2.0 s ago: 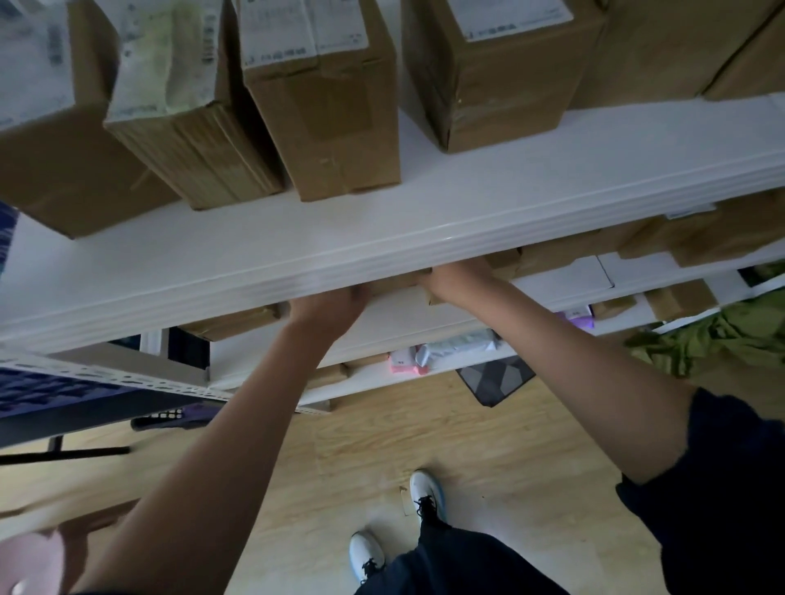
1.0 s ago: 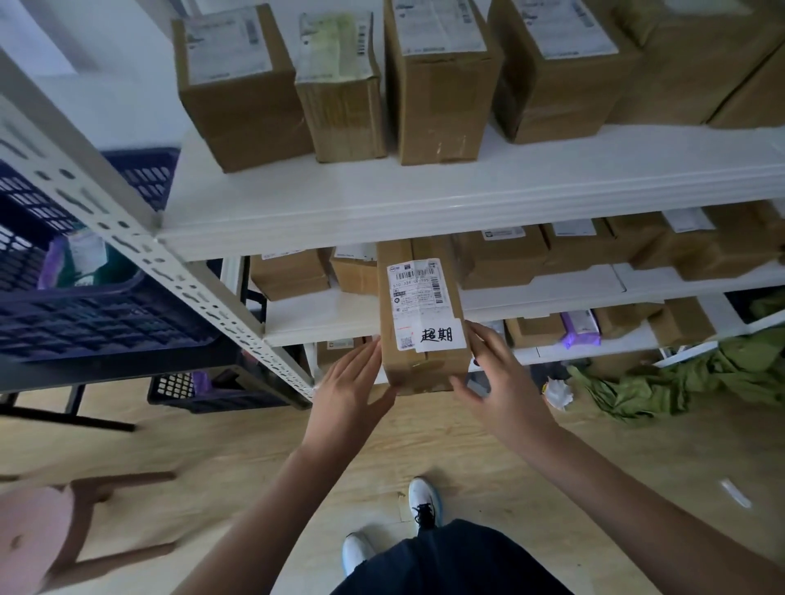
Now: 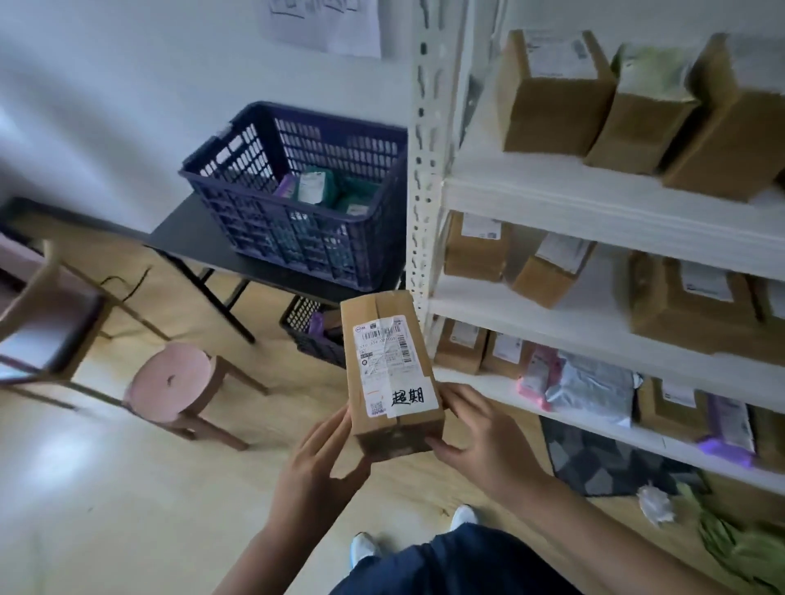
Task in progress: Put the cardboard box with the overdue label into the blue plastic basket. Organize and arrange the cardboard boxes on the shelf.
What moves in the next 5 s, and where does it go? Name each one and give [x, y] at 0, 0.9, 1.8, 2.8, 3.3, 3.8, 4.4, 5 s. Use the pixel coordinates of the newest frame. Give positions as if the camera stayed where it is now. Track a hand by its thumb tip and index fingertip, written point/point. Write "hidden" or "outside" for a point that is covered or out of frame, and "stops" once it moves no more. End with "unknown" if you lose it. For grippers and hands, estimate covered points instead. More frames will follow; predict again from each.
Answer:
long cardboard box with overdue label: [390, 372] [262, 134] [332, 158] [344, 187] [340, 187] [340, 187] [340, 187] hidden
left hand: [368, 465]/[363, 413] [244, 197]/[227, 154] [294, 181]/[306, 161] [307, 207]/[318, 190] [302, 182]/[307, 164] [297, 227]/[301, 201] [421, 316]/[430, 283] [637, 362]/[629, 321]
right hand: [428, 443]/[431, 385] [278, 183]/[285, 142] [327, 190]/[344, 171] [347, 222]/[359, 201] [326, 184]/[340, 161] [335, 230]/[348, 207] [518, 344]/[536, 325] [743, 393]/[769, 375]

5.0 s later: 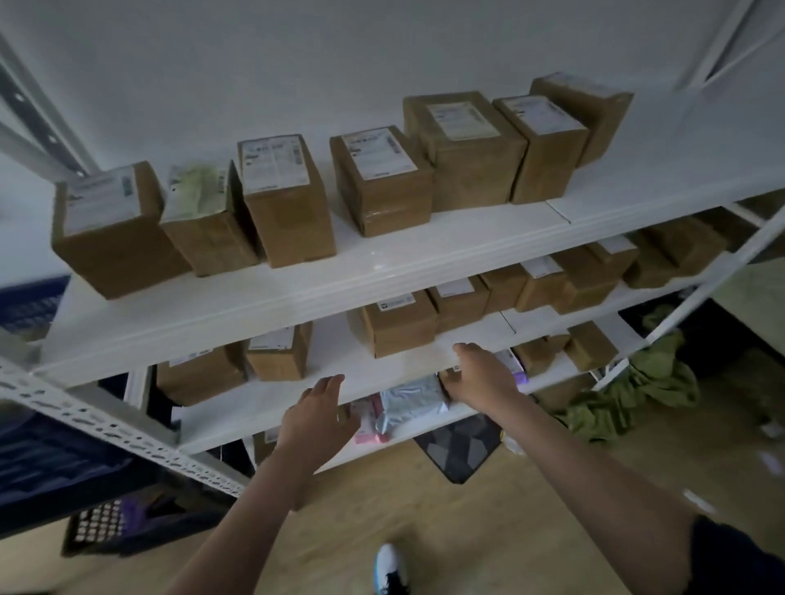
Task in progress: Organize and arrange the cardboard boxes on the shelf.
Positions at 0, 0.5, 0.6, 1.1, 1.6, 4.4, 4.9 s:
wide cardboard box with yellow-cornered label: [396, 321] [402, 336] [402, 337] [407, 352] [439, 374] [378, 334] [378, 334]
medium cardboard box with blue-cornered label: [457, 301] [457, 301] [457, 301] [457, 301] [457, 301] [467, 313] [520, 346]
left hand: [359, 406]/[343, 370] [387, 351]/[370, 329] [386, 348]/[374, 334] [417, 413]/[381, 368] [460, 462]/[404, 403] [467, 329]/[434, 320] [529, 410]/[486, 367]
right hand: [444, 377]/[455, 349] [417, 335]/[423, 313] [418, 334]/[422, 317] [439, 403]/[436, 353] [492, 442]/[488, 365] [486, 319]/[490, 303] [562, 392]/[553, 345]

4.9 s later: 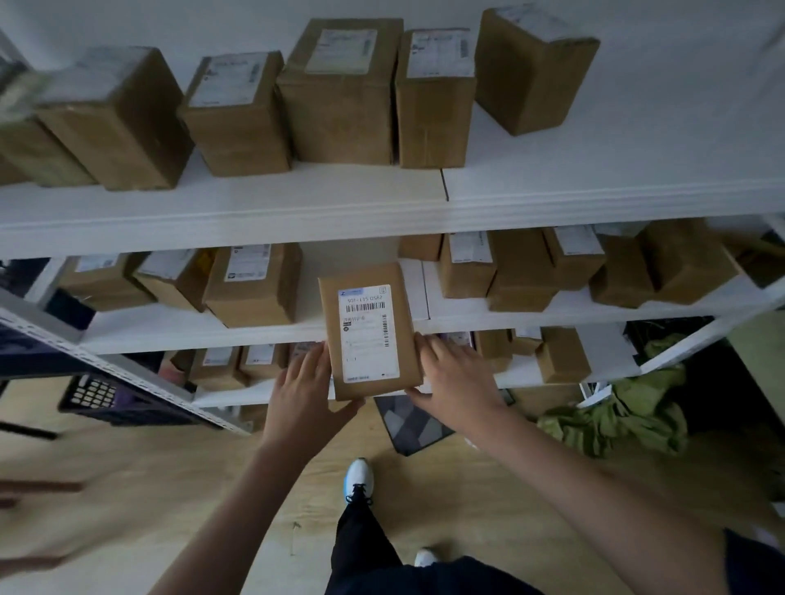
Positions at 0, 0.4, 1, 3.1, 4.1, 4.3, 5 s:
medium cardboard box with blue-cornered label: [369, 331] [362, 340] [336, 292] [320, 277] stops
small cardboard box with overdue label: [420, 247] [420, 247] hidden hidden [398, 284] [382, 284] [403, 297]
left hand: [362, 401]/[333, 344] [354, 411]/[327, 351] [332, 346]/[315, 300] [395, 280]/[381, 271] [392, 329]/[367, 278] [378, 330]/[347, 284] [382, 341]/[363, 299]
right hand: [405, 392]/[419, 341] [397, 402]/[415, 350] [364, 340]/[378, 309] [429, 267]/[431, 268] [420, 317]/[422, 278] [399, 315]/[405, 276] [436, 351]/[440, 341]

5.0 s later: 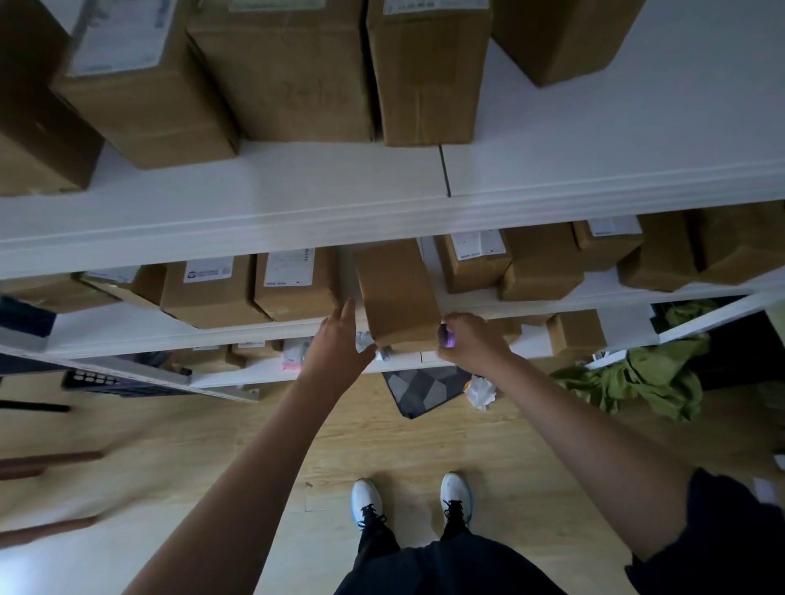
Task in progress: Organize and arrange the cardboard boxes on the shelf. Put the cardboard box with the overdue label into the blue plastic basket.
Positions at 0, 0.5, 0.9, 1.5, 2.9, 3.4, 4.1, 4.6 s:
small cardboard box with overdue label: [397, 294] [392, 289] [392, 286] [387, 307] outside outside outside outside
left hand: [376, 345]/[352, 297] [375, 339]/[355, 296] [383, 333]/[368, 305] [388, 369]/[362, 322] outside outside outside outside
right hand: [437, 352]/[443, 339] [421, 329]/[428, 312] [422, 330]/[420, 295] [425, 359]/[427, 308] outside outside outside outside

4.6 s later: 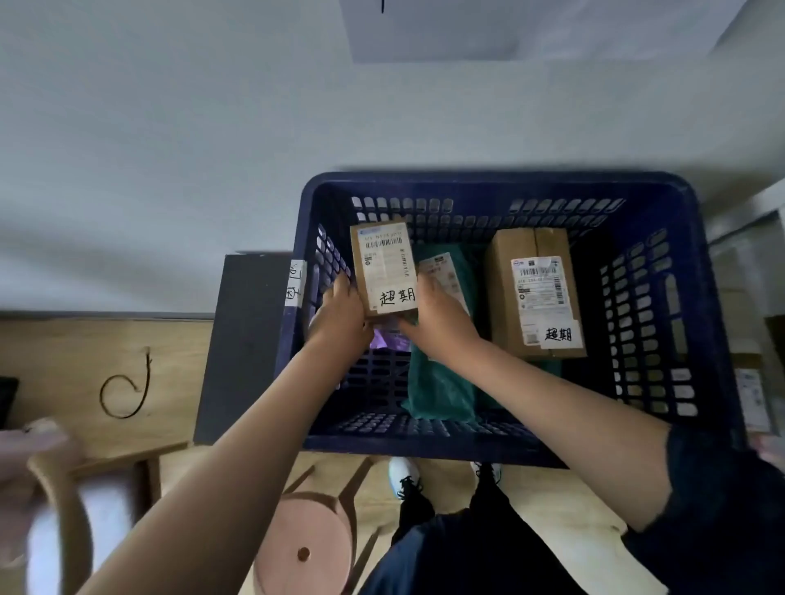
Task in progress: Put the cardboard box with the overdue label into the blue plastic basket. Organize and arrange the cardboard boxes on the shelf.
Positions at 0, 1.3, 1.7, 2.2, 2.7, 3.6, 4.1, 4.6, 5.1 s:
small cardboard box with overdue label: [386, 270] [371, 286] [371, 286] [371, 286] hidden hidden hidden hidden hidden
left hand: [367, 323]/[355, 281] [478, 399]/[461, 343] outside/[719, 543] outside outside outside outside outside outside
right hand: [387, 321]/[408, 280] [613, 412]/[625, 364] outside outside outside outside outside outside outside

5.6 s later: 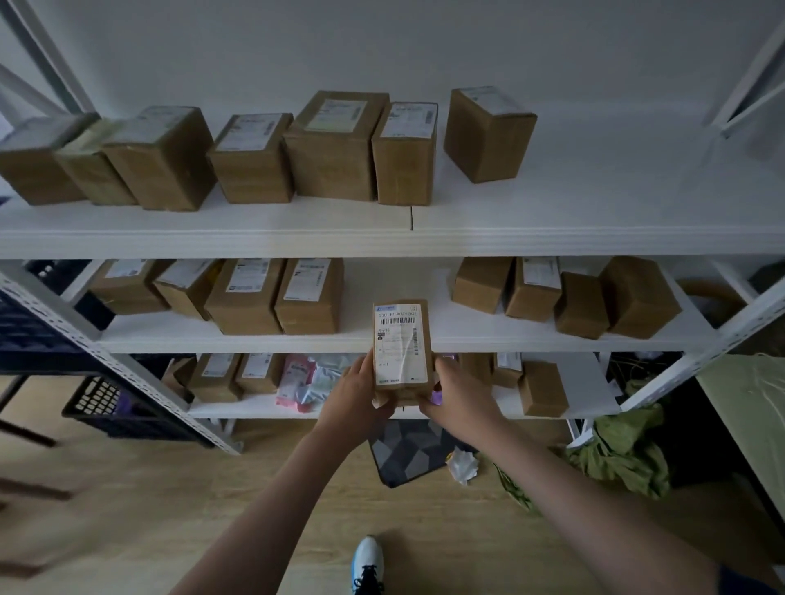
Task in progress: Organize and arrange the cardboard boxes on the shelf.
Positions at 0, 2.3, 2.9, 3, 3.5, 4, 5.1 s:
small cardboard box with blue-cornered label: [401, 348] [383, 294] stops
narrow cardboard box with white label: [481, 283] [491, 300] [503, 311] [504, 312] [476, 302] [448, 304] [430, 292]
left hand: [400, 401]/[386, 349] [464, 303]/[452, 299] [486, 352]/[475, 313] [485, 352]/[475, 316] [455, 345]/[448, 325] [434, 342]/[427, 311] [458, 348]/[449, 340]
right hand: [415, 399]/[424, 364] [495, 317]/[505, 312] [511, 371]/[513, 365] [509, 370]/[516, 372] [493, 341]/[494, 330] [453, 333]/[459, 317] [541, 330]/[541, 314]

